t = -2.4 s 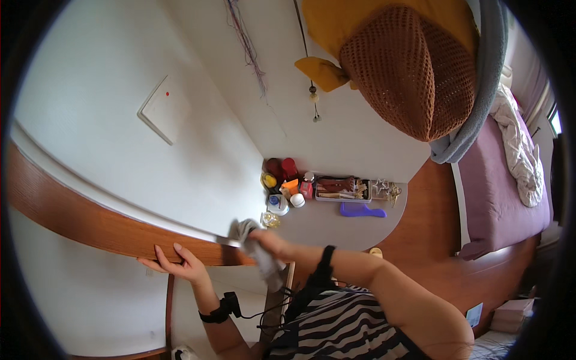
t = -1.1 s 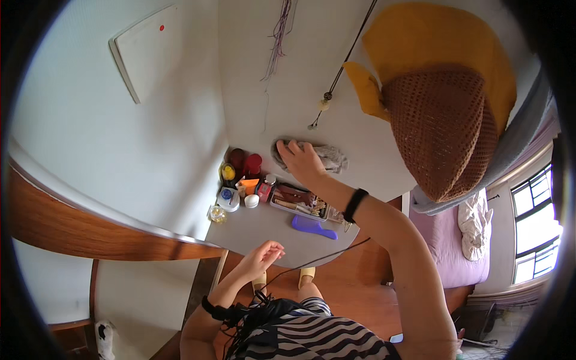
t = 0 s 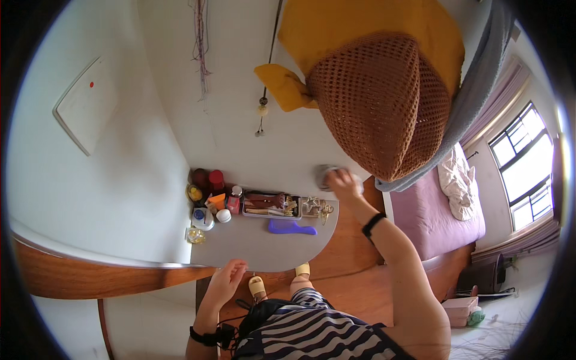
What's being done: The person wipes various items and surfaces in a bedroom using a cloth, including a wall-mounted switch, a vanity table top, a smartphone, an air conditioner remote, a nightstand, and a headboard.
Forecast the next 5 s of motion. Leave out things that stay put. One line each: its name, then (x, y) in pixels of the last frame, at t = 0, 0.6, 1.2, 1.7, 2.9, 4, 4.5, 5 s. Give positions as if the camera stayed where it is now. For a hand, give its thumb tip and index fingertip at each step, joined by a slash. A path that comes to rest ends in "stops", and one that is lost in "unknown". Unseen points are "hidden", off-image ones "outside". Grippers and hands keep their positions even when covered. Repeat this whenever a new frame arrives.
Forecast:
gray cloth: (329, 176) (311, 161) (277, 147) (354, 180) (349, 189) (262, 269) (338, 238) (321, 222)
left hand: (243, 269)/(243, 264) (268, 269)/(267, 263) (266, 276)/(266, 271) (266, 275)/(265, 269) (257, 276)/(254, 269) (235, 279)/(235, 272) (260, 266)/(260, 263) (261, 263)/(261, 255)
right hand: (329, 187)/(326, 178) (333, 146)/(319, 139) (309, 151)/(306, 141) (358, 176)/(357, 173) (354, 187)/(360, 178) (250, 273)/(245, 266) (336, 242)/(342, 233) (322, 216)/(321, 217)

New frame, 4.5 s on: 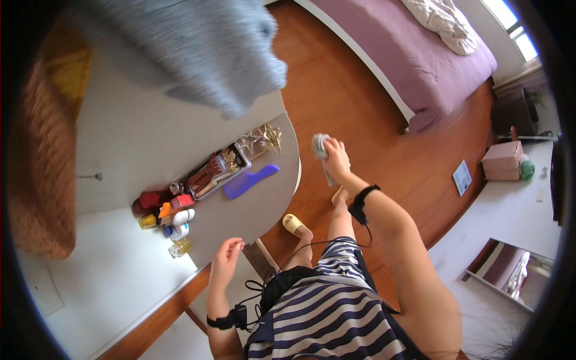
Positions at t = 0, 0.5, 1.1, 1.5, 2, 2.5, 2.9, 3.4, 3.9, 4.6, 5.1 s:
gray cloth: (320, 149) (291, 143) (306, 220) (368, 144) (397, 83) (394, 33) (352, 5) outside outside outside outside
left hand: (239, 245)/(240, 239) (242, 237)/(240, 228) (261, 212)/(258, 199) (326, 165)/(323, 154) (381, 94)/(375, 83) (372, 31)/(369, 33) outside outside outside outside outside
right hand: (321, 155)/(322, 141) (286, 137)/(289, 135) (298, 211)/(295, 209) (373, 142)/(363, 139) (409, 79)/(394, 73) (411, 37)/(395, 33) (377, 7)/(365, 4) outside outside outside outside

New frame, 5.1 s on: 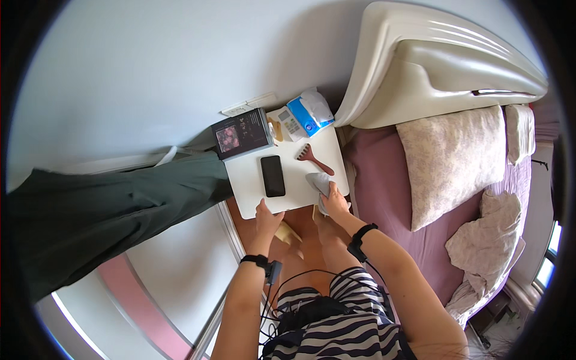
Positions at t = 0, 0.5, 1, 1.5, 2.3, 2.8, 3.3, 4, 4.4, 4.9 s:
gray cloth: (320, 186) (318, 188) (288, 171) (256, 179) (274, 201) (265, 197) (265, 186) (254, 183) (259, 202) (264, 180)
black smartphone: (273, 176) (271, 172) (240, 212) (221, 233) (229, 207) (235, 220) (227, 221) (241, 219) (226, 197) (223, 219)
left hand: (284, 212)/(264, 198) (284, 187)/(260, 180) (246, 233)/(244, 220) (226, 255)/(229, 237) (236, 229)/(220, 206) (236, 241)/(224, 218) (231, 242)/(218, 218) (232, 221)/(234, 218) (222, 207)/(218, 207) (213, 229)/(211, 227)
right hand: (322, 196)/(330, 183) (316, 204)/(318, 181) (288, 183)/(290, 162) (257, 181)/(253, 162) (280, 205)/(288, 194) (267, 206)/(262, 197) (266, 196)/(266, 181) (256, 194)/(261, 184) (253, 222)/(251, 211) (253, 189)/(252, 181)

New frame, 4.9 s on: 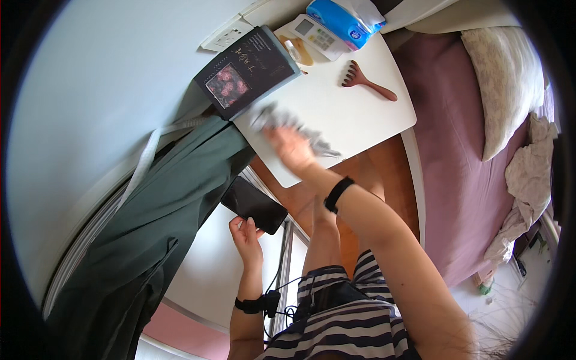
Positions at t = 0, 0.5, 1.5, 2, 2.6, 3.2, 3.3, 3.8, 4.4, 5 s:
gray cloth: (290, 130) (304, 119) (386, 155) (349, 87) (404, 139) (363, 127) (357, 125) (375, 99) (371, 98) (376, 85)
black smartphone: (255, 204) (253, 181) (267, 131) stops
brown wooden massage comb: (366, 82) (366, 82) (366, 82) (330, 115) (321, 125) (311, 83) stops
blue tissue pack: (346, 21) (346, 21) (346, 21) (346, 21) (346, 21) (346, 21) (346, 21) (346, 21) (333, 18) (336, 64)
white air conditioner remote: (316, 38) (316, 38) (316, 38) (316, 38) (316, 38) (316, 38) (316, 38) (304, 40) (303, 24) (303, 24)
left hand: (246, 221)/(242, 218) (247, 197)/(242, 193) (313, 129)/(308, 108) (343, 148)/(347, 136) (328, 155)/(329, 144) (328, 107)/(317, 85) (331, 81)/(307, 58) (315, 77)/(295, 60) (334, 53)/(322, 24) (336, 100)/(326, 72)
right hand: (279, 148)/(274, 137) (309, 152)/(300, 135) (395, 169)/(393, 152) (346, 124)/(340, 105) (403, 132)/(411, 122) (371, 146)/(367, 129) (369, 146)/(365, 129) (376, 95)/(381, 77) (374, 96)/(371, 69) (363, 81)/(350, 60)

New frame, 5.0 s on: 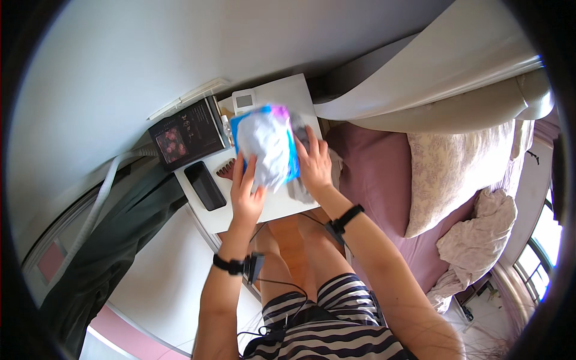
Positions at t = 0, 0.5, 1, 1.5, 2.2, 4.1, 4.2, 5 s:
gray cloth: (311, 162) (304, 131) (320, 176) (317, 178) (288, 184) (304, 171) (300, 173) (308, 182)
blue tissue pack: (265, 148) (257, 157) (295, 97) (290, 98) stops
white air conditioner remote: (244, 103) (244, 103) (244, 103) (245, 115) (260, 179) (240, 168) (241, 166) (268, 170)
left hand: (263, 176)/(254, 155) (261, 187)/(245, 168) (301, 130)/(293, 105) (265, 130)/(237, 125) (251, 202)/(269, 186) (249, 192)/(221, 183) (251, 186)/(223, 178) (253, 176)/(254, 172)
right hand: (301, 155)/(292, 135) (305, 144)/(305, 121) (320, 196)/(323, 175) (317, 199)/(320, 178) (292, 209)/(289, 187) (305, 188)/(309, 173) (300, 189)/(307, 175) (306, 187)/(311, 181)

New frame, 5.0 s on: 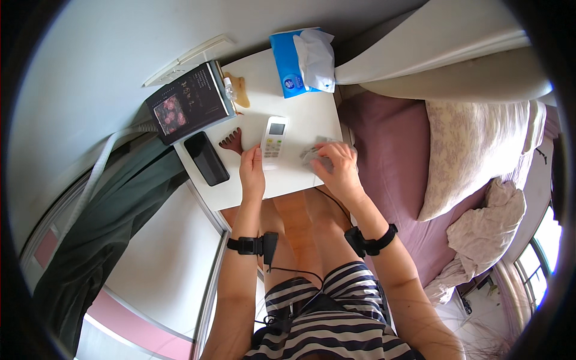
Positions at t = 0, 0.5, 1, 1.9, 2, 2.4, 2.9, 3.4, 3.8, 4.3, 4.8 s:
gray cloth: (319, 155) (329, 160) (282, 176) (259, 197) (254, 196) (265, 197) (264, 204) (265, 208) (261, 210) (260, 211) (265, 210)
white air conditioner remote: (274, 142) (269, 144) (257, 159) (249, 166) (245, 164) (237, 168) (248, 182) stops
left hand: (257, 149)/(259, 145) (257, 152)/(260, 147) (245, 179)/(243, 165) (237, 188)/(232, 171) (234, 185)/(230, 167) (227, 189)/(228, 169) (233, 203)/(238, 174) (232, 208)/(242, 176) (239, 207)/(244, 177) (241, 208)/(245, 177) (235, 208)/(241, 174)
right hand: (316, 160)/(321, 154) (299, 173)/(305, 166) (267, 182)/(273, 180) (257, 181)/(256, 183) (248, 186)/(250, 186) (265, 190)/(267, 190) (261, 198)/(262, 195) (265, 198)/(262, 197) (258, 199)/(256, 200) (258, 195)/(258, 195) (266, 193)/(265, 195)

